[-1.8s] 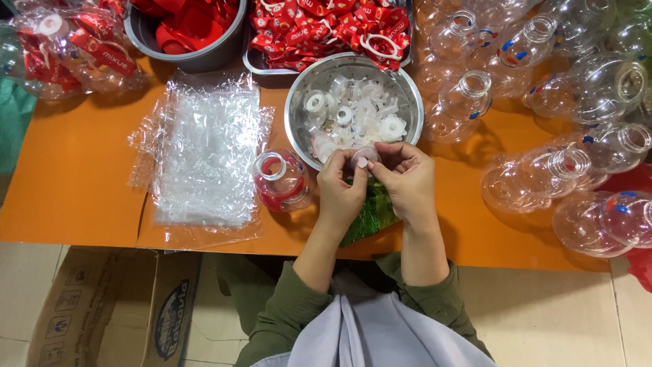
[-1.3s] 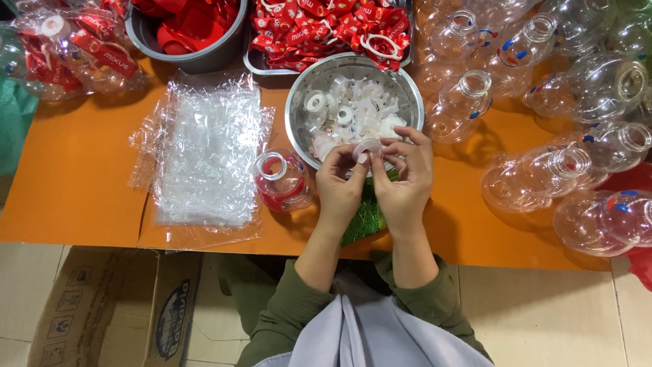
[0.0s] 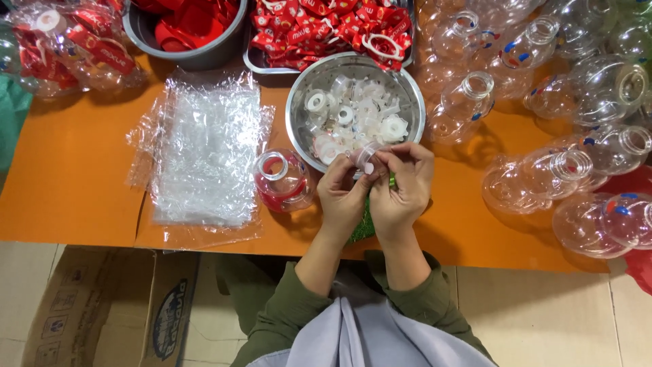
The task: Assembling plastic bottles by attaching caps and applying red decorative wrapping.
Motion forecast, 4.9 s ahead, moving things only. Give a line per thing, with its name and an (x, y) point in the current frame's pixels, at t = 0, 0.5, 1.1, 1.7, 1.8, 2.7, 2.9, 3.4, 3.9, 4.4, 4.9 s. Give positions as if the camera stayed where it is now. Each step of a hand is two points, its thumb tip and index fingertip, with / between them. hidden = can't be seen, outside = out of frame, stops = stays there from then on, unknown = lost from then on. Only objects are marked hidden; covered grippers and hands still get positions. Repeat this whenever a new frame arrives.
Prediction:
translucent white bottle cap: (368, 160) (366, 159) (376, 168) (383, 157) (381, 157) (375, 160) (375, 159) (374, 157) (367, 155) (368, 155) (381, 154)
left hand: (376, 170)/(367, 166) (376, 172)/(365, 165) (361, 173)/(373, 162) (371, 164)/(365, 145) (367, 162)/(364, 145) (369, 165)/(369, 144) (367, 164)/(367, 147) (369, 161)/(364, 149) (365, 158)/(356, 151) (370, 166)/(362, 139) (382, 172)/(367, 140)
right hand: (379, 150)/(376, 153) (371, 149)/(369, 152) (393, 163)/(397, 133) (393, 169)/(401, 140) (395, 166)/(401, 142) (374, 173)/(382, 143) (376, 164)/(384, 142) (376, 157)/(382, 138) (372, 155)/(371, 146) (375, 159)/(379, 157) (384, 161)/(388, 159)

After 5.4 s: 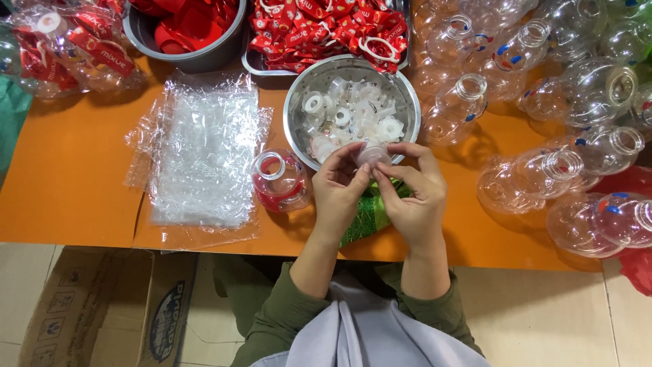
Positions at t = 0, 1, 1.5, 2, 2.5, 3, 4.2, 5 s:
right hand: (375, 167)/(378, 165) (382, 168)/(404, 151) (381, 169)/(402, 157) (379, 167)/(405, 151) (376, 169)/(397, 140) (376, 169)/(388, 145) stops

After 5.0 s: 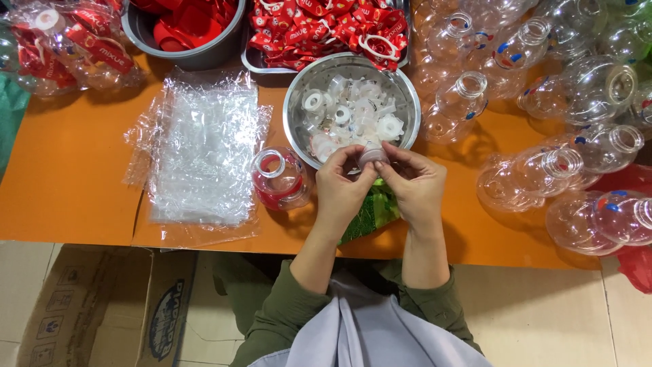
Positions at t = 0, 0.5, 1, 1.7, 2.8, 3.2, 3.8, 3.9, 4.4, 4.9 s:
translucent white bottle cap: (373, 157) (371, 157) (372, 171) (385, 166) (375, 158) (371, 167) (281, 163) (281, 161) (281, 168) (277, 175)
left hand: (372, 163)/(364, 149) (367, 163)/(363, 148) (363, 168)/(362, 160) (380, 176)/(370, 149) (371, 161)/(368, 142) (357, 171)/(352, 146) (309, 182)/(271, 148) (302, 184)/(271, 145) (298, 196)/(289, 146) (305, 196)/(290, 157)
right hand: (374, 163)/(387, 144) (375, 161)/(385, 142) (374, 178)/(383, 167) (392, 171)/(396, 165) (394, 156)/(383, 147) (387, 171)/(389, 165) (273, 173)/(259, 156) (280, 170)/(265, 147) (280, 182)/(259, 159) (278, 191)/(258, 162)

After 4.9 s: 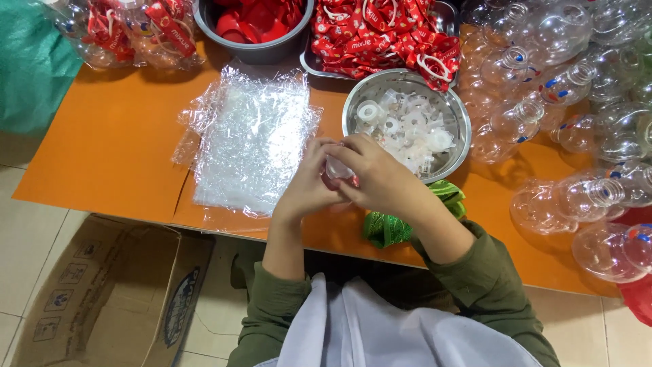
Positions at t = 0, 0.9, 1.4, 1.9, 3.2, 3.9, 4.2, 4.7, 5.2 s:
translucent white bottle cap: (338, 166) (341, 165) (340, 161) (344, 164) (335, 165) (377, 165) (390, 173) (387, 165) (379, 157)
clear bottle with red collar: (339, 178) (339, 178) (341, 177) (342, 177) (331, 177) (368, 204) (376, 213) (377, 208) (372, 198)
left hand: (354, 190)/(346, 152) (359, 186)/(344, 145) (354, 183)/(343, 150) (362, 185)/(350, 149) (360, 201)/(337, 149) (391, 213)/(360, 159) (406, 226)/(371, 168) (404, 217)/(377, 167) (400, 208)/(362, 154)
right hand: (335, 182)/(324, 152) (346, 174)/(326, 162) (337, 184)/(324, 149) (353, 174)/(329, 158) (331, 182)/(327, 157) (375, 180)/(371, 150) (390, 189)/(389, 165) (388, 183)/(386, 123) (386, 170)/(383, 132)

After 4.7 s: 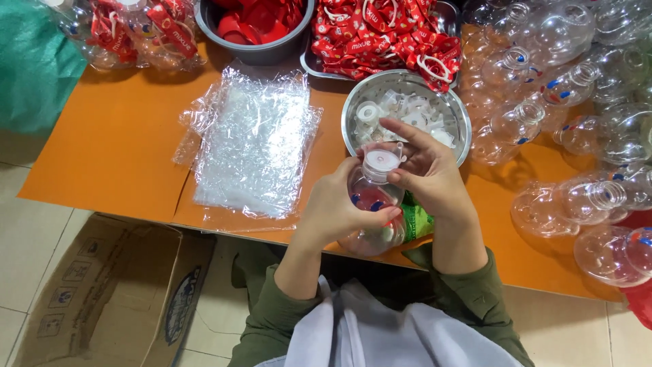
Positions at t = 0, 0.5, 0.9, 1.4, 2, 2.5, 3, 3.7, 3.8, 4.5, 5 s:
translucent white bottle cap: (381, 162) (373, 155) (324, 134) (323, 151) (321, 147) (313, 129) stops
clear bottle with red collar: (373, 206) (368, 196) (341, 174) (326, 175) (325, 169) (319, 153) stops
red lanyard with white ring: (434, 70) (434, 70) (434, 70) (434, 70) (434, 70) (434, 70) (434, 70) (418, 53) (417, 55) (396, 114) (409, 151)
left hand: (399, 215)/(373, 165) (396, 206)/(359, 153) (354, 176)/(327, 142) (289, 151)/(323, 134) (300, 144)/(314, 130) (279, 139)/(293, 123) (414, 114)/(412, 104) (406, 95)/(396, 75) (406, 95)/(390, 76) (404, 107)/(409, 96) (424, 146)/(434, 143)
right hand: (383, 181)/(382, 121) (382, 168)/(380, 130) (345, 202)/(352, 134) (318, 191)/(331, 135) (312, 189)/(329, 133) (336, 179)/(342, 130) (436, 103)/(427, 89) (414, 86)/(407, 78) (411, 90)/(403, 85) (399, 163)/(394, 158) (434, 111)/(412, 104)

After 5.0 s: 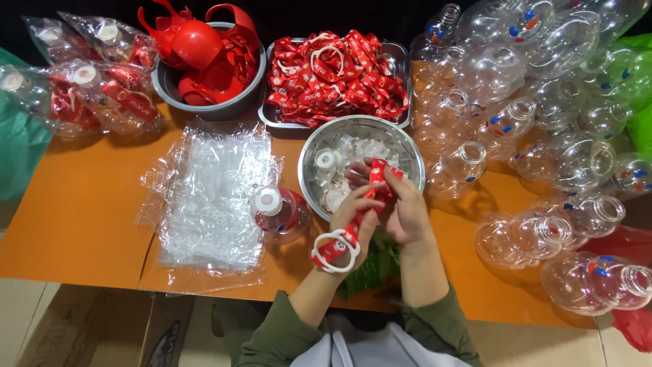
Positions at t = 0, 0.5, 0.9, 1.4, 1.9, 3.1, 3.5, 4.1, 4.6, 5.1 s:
red lanyard with white ring: (362, 214) (372, 205) (395, 216) (356, 213) (353, 201) (373, 204) (385, 204) (358, 235) stops
left hand: (373, 210)/(384, 205) (342, 207)/(359, 214) (382, 228)/(375, 204) (329, 180)/(331, 199) (321, 164)/(325, 176) (363, 235)/(381, 223) (361, 250)/(384, 222) (344, 190)/(364, 189) (346, 163)/(381, 159) (347, 166)/(374, 160)
right hand: (385, 169)/(366, 161) (387, 181)/(377, 178) (433, 184)/(430, 167) (406, 210)/(398, 201) (421, 210)/(418, 202) (396, 166)/(385, 176) (430, 155)/(413, 152) (369, 186)/(365, 187) (372, 187)/(350, 201) (365, 187)/(350, 207)

